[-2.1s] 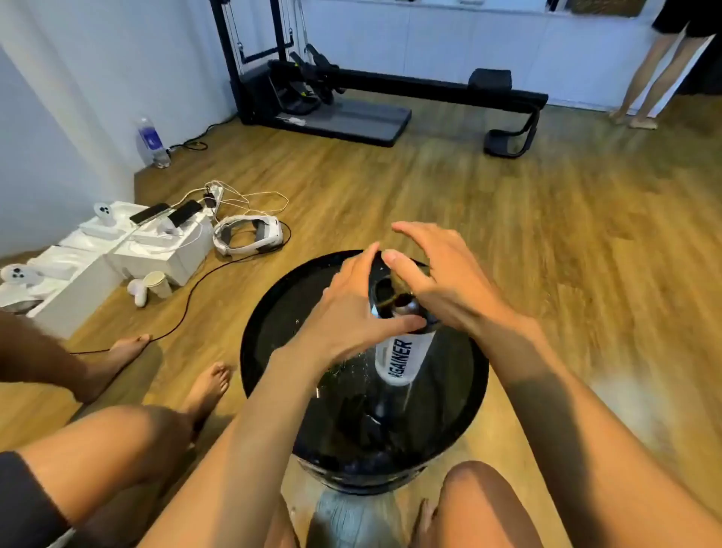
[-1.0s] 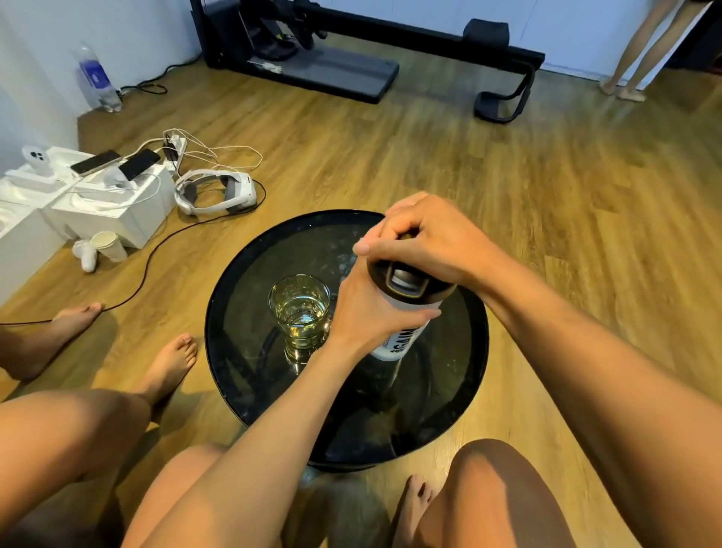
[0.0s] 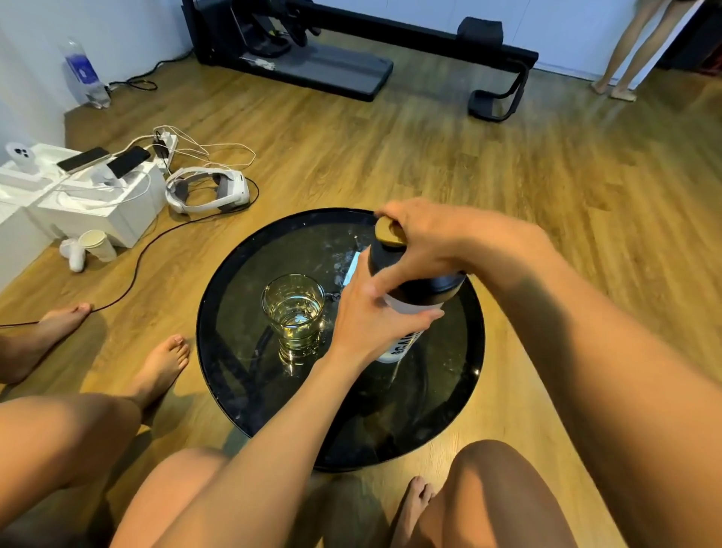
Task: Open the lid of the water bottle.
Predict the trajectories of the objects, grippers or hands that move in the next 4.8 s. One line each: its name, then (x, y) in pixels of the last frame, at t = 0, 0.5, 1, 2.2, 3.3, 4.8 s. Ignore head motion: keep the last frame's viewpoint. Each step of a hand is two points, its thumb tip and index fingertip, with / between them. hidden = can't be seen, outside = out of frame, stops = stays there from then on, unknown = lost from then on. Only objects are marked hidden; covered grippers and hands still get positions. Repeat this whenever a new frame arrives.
right hand: (357, 278)/(389, 224) (359, 278)/(364, 231) (357, 265)/(394, 218) (341, 253)/(373, 223) (357, 251)/(397, 207) (354, 245)/(393, 206)

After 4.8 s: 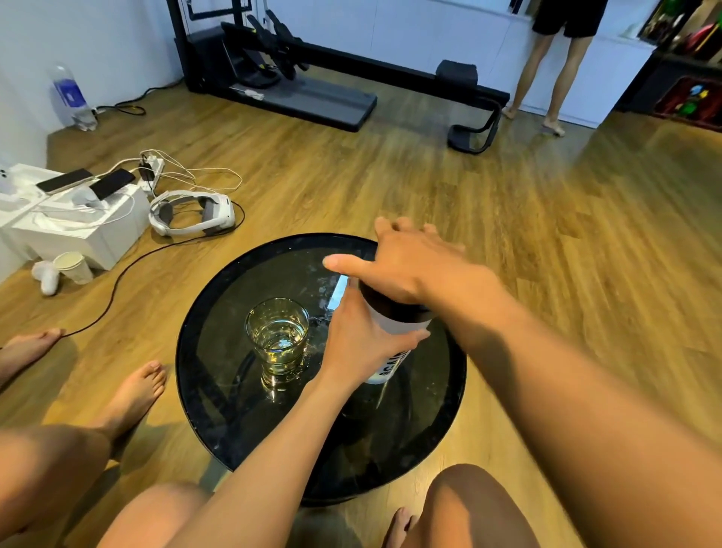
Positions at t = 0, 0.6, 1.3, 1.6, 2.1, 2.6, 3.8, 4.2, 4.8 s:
translucent white shaker bottle: (389, 345) (389, 345) (390, 346) (386, 344) (385, 337) (384, 336) (387, 337) (385, 338) (381, 323)
black bottle lid with gold cap: (397, 295) (399, 293) (395, 292) (394, 287) (393, 284) (393, 284) (394, 284) (394, 286) (422, 276)
left hand: (424, 334)/(379, 282) (428, 334)/(383, 286) (427, 334)/(389, 287) (423, 334)/(377, 273) (425, 337)/(365, 277) (423, 338)/(363, 278) (425, 336)/(363, 281) (426, 336)/(366, 280) (412, 350)/(359, 283)
right hand: (339, 271)/(377, 233) (346, 290)/(390, 237) (346, 306)/(354, 256) (354, 233)/(418, 227) (371, 285)/(402, 255) (361, 259)/(378, 244) (357, 272)/(377, 246) (363, 248)/(412, 232) (439, 253)/(443, 238)

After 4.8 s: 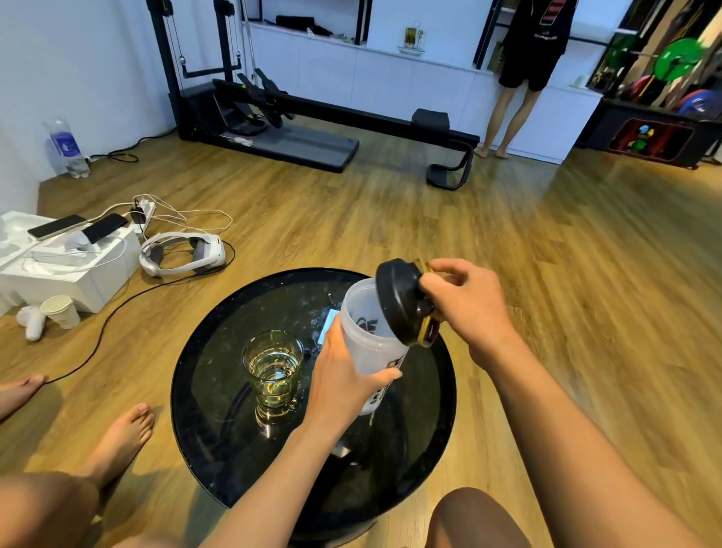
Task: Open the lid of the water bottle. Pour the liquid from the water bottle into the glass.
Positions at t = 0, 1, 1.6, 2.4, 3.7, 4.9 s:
translucent white shaker bottle: (372, 348) (371, 349) (340, 384) (342, 375) (348, 375) (348, 376)
black bottle lid with gold cap: (407, 302) (409, 384) hidden hidden hidden hidden
left hand: (402, 372)/(350, 312) (400, 380)/(345, 322) (358, 389)/(329, 361) (352, 369)/(332, 353) stops
right hand: (421, 281)/(424, 268) (386, 387)/(393, 342) (326, 428)/(339, 325) (331, 416)/(343, 320) stops

